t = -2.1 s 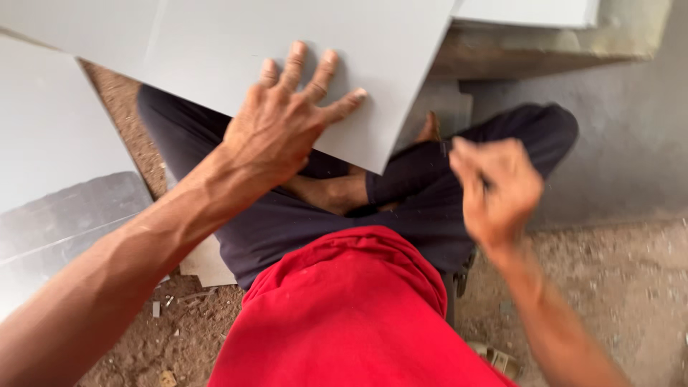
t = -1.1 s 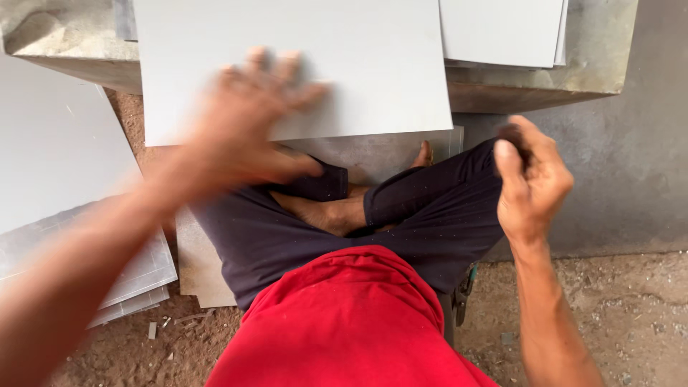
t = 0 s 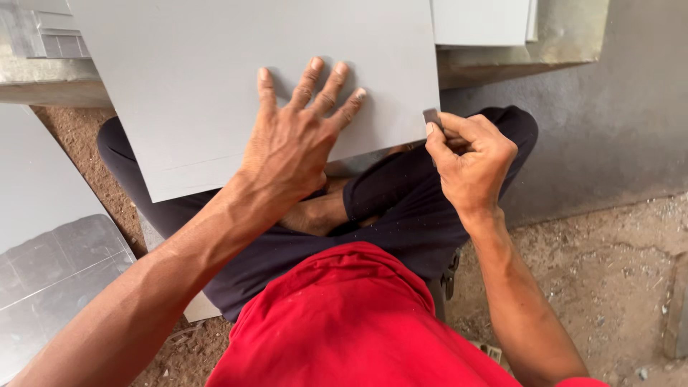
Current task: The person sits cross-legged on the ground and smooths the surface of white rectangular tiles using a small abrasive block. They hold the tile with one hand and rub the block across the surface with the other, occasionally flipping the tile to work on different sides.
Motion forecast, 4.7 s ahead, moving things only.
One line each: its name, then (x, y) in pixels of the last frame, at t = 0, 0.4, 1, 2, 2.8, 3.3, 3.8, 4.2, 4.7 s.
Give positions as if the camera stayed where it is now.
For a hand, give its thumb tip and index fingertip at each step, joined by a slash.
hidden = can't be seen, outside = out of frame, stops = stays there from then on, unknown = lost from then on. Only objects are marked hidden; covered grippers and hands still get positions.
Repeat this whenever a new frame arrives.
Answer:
small dark flat hand tool: (433, 121) (494, 141) (391, 163) (375, 239) (231, 237) (241, 253) (386, 200) (447, 145) (393, 268)
light grey rectangular sheet: (263, 70) (272, 67) (269, 65) (222, 50) (60, 204) outside stops
light grey rectangular sheet: (480, 22) (480, 22) (480, 22) (480, 22) (480, 22) (480, 22) (287, 49) (157, 67) (196, 83)
left hand: (326, 158)/(368, 92) (326, 158)/(371, 95) (327, 151)/(364, 93) (245, 164)/(299, 133) (105, 360)/(112, 367) outside unknown
right hand: (442, 133)/(448, 122) (475, 114)/(478, 110) (397, 151)/(402, 139) (399, 232)/(390, 223) (217, 254)/(234, 251) (231, 270)/(230, 255) (383, 210)/(387, 192) (439, 153)/(445, 139) (395, 243)/(390, 235)

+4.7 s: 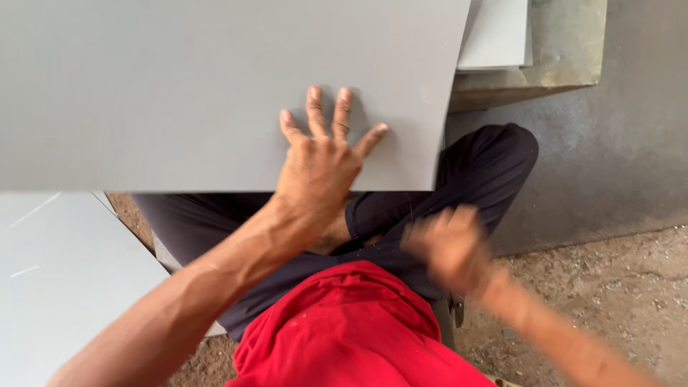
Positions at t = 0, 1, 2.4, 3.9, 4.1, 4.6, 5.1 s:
small dark flat hand tool: (413, 236) (518, 170) (392, 252) (376, 187) (332, 181) (462, 166) (335, 208)
light grey rectangular sheet: (226, 86) (262, 96) (236, 105) (255, 111) (257, 116) (259, 118) (255, 130)
left hand: (333, 174)/(386, 117) (341, 155)/(399, 112) (315, 166)/(359, 127) (290, 179)/(333, 128) (297, 177)/(337, 129) (294, 193)/(336, 130) (291, 190)/(330, 135)
right hand: (412, 213)/(407, 207) (514, 181)/(505, 169) (396, 229)/(385, 217) (379, 180)/(384, 169) (339, 187)/(342, 177) (464, 172)/(461, 154) (365, 198)/(369, 190)

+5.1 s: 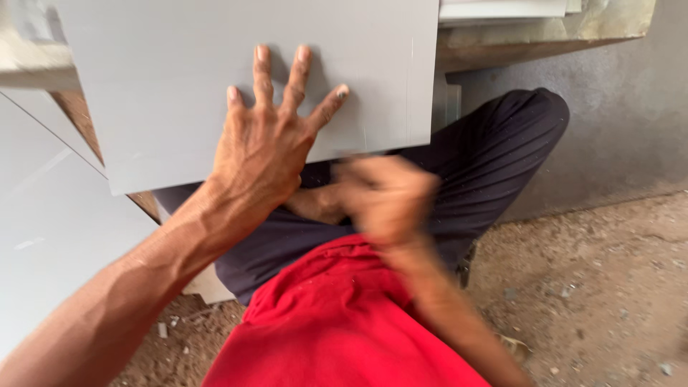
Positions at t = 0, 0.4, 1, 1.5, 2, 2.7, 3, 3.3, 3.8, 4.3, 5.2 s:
small dark flat hand tool: (340, 172) (409, 81) (471, 152) (462, 75) (376, 215) (498, 131) (488, 138) (371, 159) (445, 67) (446, 170) (403, 54)
light grey rectangular sheet: (258, 75) (202, 56) (221, 50) (174, 43) (208, 47) (272, 40) (262, 43) (251, 53) (245, 45) (248, 49) (241, 51)
left hand: (294, 150)/(342, 91) (242, 130)/(306, 82) (221, 140)/(287, 115) (302, 120)/(348, 69) (311, 131)/(358, 69) (348, 121)/(404, 47) (341, 120)/(392, 64) (339, 132)/(386, 60) (290, 118)/(347, 78) (288, 134)/(337, 101) (291, 132)/(329, 82)
right hand: (374, 165)/(378, 156) (418, 104)/(420, 95) (464, 165)/(463, 162) (466, 92)/(470, 79) (398, 210)/(386, 203) (497, 94)/(499, 91) (492, 153)/(496, 139) (414, 149)/(417, 143) (444, 86)/(444, 78) (443, 182)/(443, 173) (408, 79)/(401, 79)

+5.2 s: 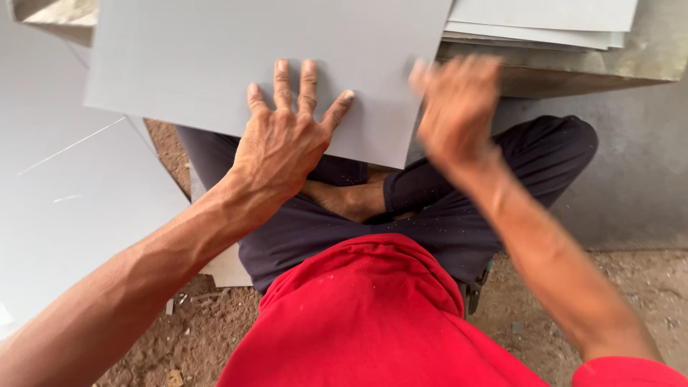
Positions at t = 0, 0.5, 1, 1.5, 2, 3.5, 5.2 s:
small dark flat hand tool: (417, 73) (449, 114) (509, 128) (463, 141) (379, 161) (425, 174) (297, 190)
light grey rectangular sheet: (263, 59) (277, 56) (291, 60) (285, 61) (295, 66) outside outside
light grey rectangular sheet with smudge: (543, 14) (543, 14) (543, 14) (543, 14) (543, 14) (543, 14) outside
left hand: (302, 140)/(343, 95) (337, 131)/(377, 68) (344, 140)/(384, 73) (342, 134)/(385, 75) (351, 137)/(395, 69) (318, 243)/(316, 236) outside
right hand: (420, 97)/(414, 97) (454, 129)/(459, 119) (495, 90)/(490, 102) (459, 139)/(469, 129) (417, 134)/(419, 126) (436, 154)/(414, 160) (290, 202)/(291, 185)

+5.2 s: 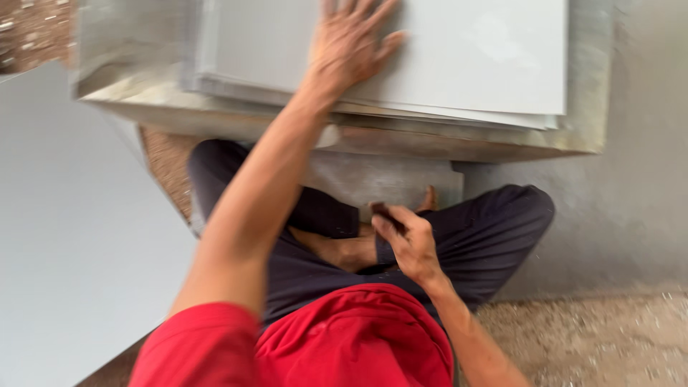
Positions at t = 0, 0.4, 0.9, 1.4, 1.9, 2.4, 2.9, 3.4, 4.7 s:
small dark flat hand tool: (384, 214) (553, 216) (492, 102) (474, 180) (588, 230) (450, 195) (495, 162) (481, 131) (395, 269)
light grey rectangular sheet with smudge: (392, 48) (337, 73) (316, 92) (332, 103) (330, 106) (333, 109) (335, 106) (329, 109) (334, 115)
left hand: (414, 29)/outside (380, 185)/(391, 91) (373, 179)/(430, 139) (403, 163)/(453, 123) (387, 175)/(446, 134) (396, 179)/(455, 125) (364, 166)/(424, 144) (389, 174)/(430, 142) (341, 185)/(384, 148)
right hand: (379, 224)/(376, 211) (553, 213)/(557, 203) (505, 101)/(498, 102) (474, 185)/(478, 179) (578, 207)/(583, 195) (451, 189)/(462, 179) (503, 169)/(507, 163) (493, 141)/(486, 138) (412, 239)/(405, 237)

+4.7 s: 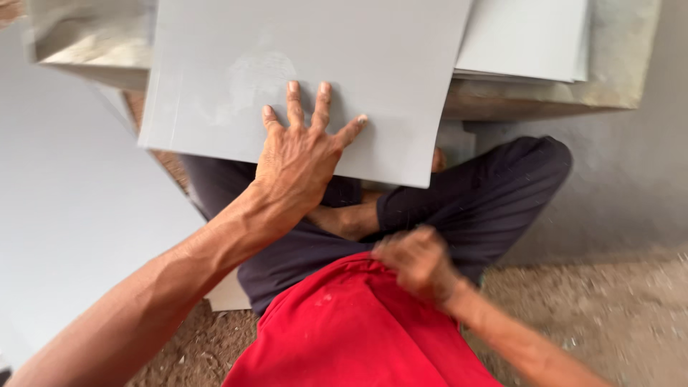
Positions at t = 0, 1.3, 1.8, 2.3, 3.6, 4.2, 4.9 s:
small dark flat hand tool: (378, 252) (472, 156) (474, 174) (419, 151) (382, 235) (524, 159) (370, 157)
light grey rectangular sheet with smudge: (301, 75) (327, 68) (297, 50) (281, 53) (247, 56) (280, 57) (262, 61)
left hand: (316, 159)/(363, 114) (347, 148)/(399, 99) (296, 133)/(368, 99) (327, 129)/(367, 93) (336, 149)/(390, 87) (352, 136)/(409, 75) (346, 142)/(401, 78)
right hand: (397, 218)/(389, 216) (465, 152)/(471, 143) (479, 165)/(487, 154) (420, 172)/(413, 172) (398, 227)/(392, 225) (520, 143)/(527, 139) (383, 160)/(393, 149)

